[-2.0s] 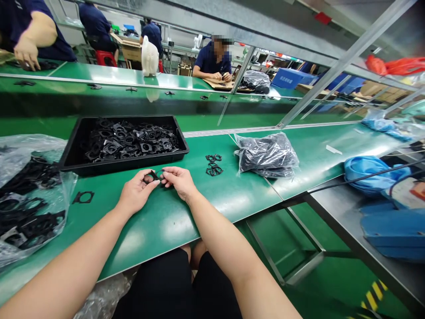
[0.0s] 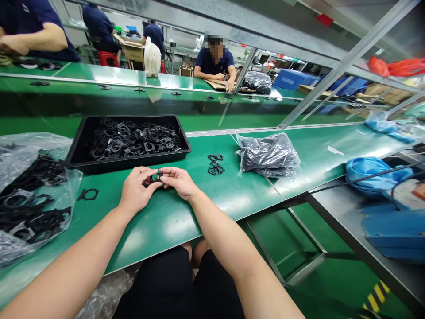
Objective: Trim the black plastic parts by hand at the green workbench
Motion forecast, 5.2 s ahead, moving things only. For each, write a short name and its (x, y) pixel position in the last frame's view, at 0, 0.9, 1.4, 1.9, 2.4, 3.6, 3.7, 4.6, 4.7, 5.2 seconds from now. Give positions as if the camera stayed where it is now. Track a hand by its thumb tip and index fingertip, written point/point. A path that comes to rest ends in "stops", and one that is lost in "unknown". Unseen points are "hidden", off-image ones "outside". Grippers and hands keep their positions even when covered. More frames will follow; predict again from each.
left hand: (162, 181)/(159, 171) (155, 172)/(153, 176) (157, 175)/(155, 168) (156, 173)/(161, 173) (160, 179)/(162, 175) (158, 177)/(163, 175) stops

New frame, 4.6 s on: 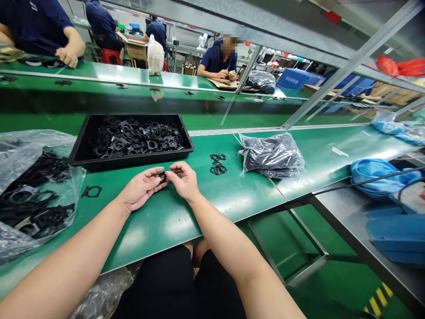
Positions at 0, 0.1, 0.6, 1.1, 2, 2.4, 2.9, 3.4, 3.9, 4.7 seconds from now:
left hand: (162, 179)/(163, 169) (161, 178)/(162, 169) (159, 178)/(162, 170) (160, 176)/(165, 174) (164, 178)/(164, 172) (165, 179)/(165, 175) (165, 177)/(162, 174) (164, 180)/(164, 178) (165, 181)/(165, 178) (159, 174)/(153, 164)
right hand: (167, 171)/(169, 168) (165, 174)/(168, 173) (165, 175)/(166, 175) (167, 172)/(163, 170) (166, 173)/(166, 175) (167, 172)/(166, 168) (165, 175)/(162, 175) (165, 175)/(164, 177) (164, 173)/(165, 172) (165, 178)/(167, 177)

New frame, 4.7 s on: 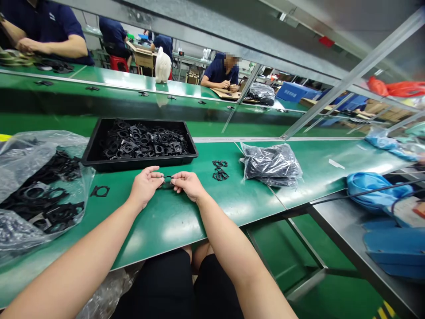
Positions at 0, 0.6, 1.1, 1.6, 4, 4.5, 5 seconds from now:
flat black plastic frame: (100, 191) (100, 191) (100, 191) hidden hidden hidden (165, 173)
left hand: (166, 177)/(159, 168) (152, 170)/(149, 165) (151, 179)/(150, 174) (111, 188)/(112, 190) unknown
right hand: (171, 182)/(173, 180) (200, 169)/(203, 162) (208, 174)/(204, 167) (204, 171)/(203, 168) unknown

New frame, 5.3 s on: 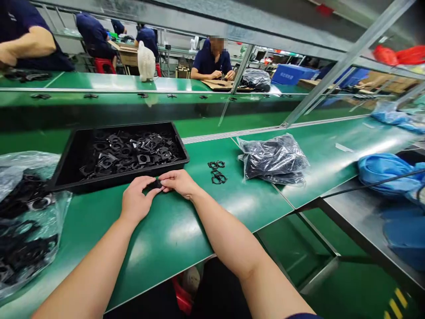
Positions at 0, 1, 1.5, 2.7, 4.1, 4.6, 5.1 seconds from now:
left hand: (160, 187)/(157, 180) (160, 188)/(156, 177) (154, 179)/(153, 180) stops
right hand: (158, 183)/(160, 179) (158, 184)/(157, 177) (158, 182)/(159, 175) (157, 182)/(158, 175) (157, 182)/(158, 183) (162, 172)/(164, 168) (158, 179)/(161, 180)

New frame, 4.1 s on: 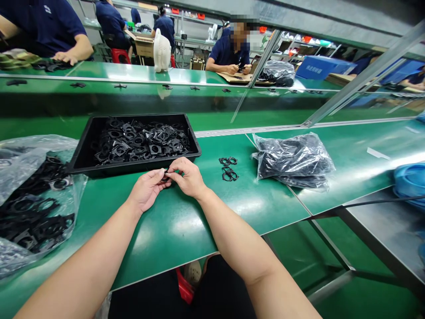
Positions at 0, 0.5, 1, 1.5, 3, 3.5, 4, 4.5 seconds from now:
right hand: (167, 173)/(168, 174) (173, 163)/(175, 160) (168, 170)/(171, 171) (169, 169)/(169, 165) (169, 170)/(170, 172) (172, 167)/(172, 164) (171, 170)/(166, 171) (170, 171)/(170, 172)

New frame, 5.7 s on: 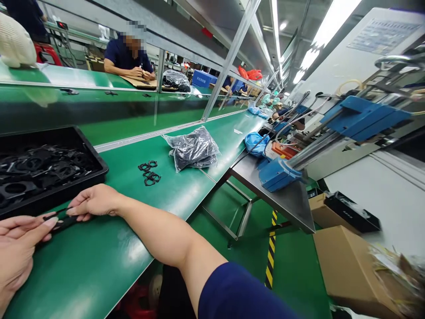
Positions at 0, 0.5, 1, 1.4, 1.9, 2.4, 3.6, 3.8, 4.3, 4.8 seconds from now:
flat black plastic frame: (61, 220) (77, 225) hidden hidden hidden hidden hidden hidden hidden hidden
flat black plastic frame: hidden hidden hidden hidden hidden hidden (35, 230) (18, 233) (26, 231) (30, 230)
thin black plastic ring: hidden hidden hidden hidden hidden hidden (100, 191) (35, 221) (38, 222) (40, 222)
right hand: (61, 220)/(71, 209) (74, 217)/(76, 212) (127, 176)/(135, 163) (137, 179)/(134, 178) (129, 177)/(129, 174) (127, 180)/(125, 170) (98, 187)/(98, 186) (37, 212)/(37, 206) (39, 221)/(45, 213) (41, 223)/(48, 212)

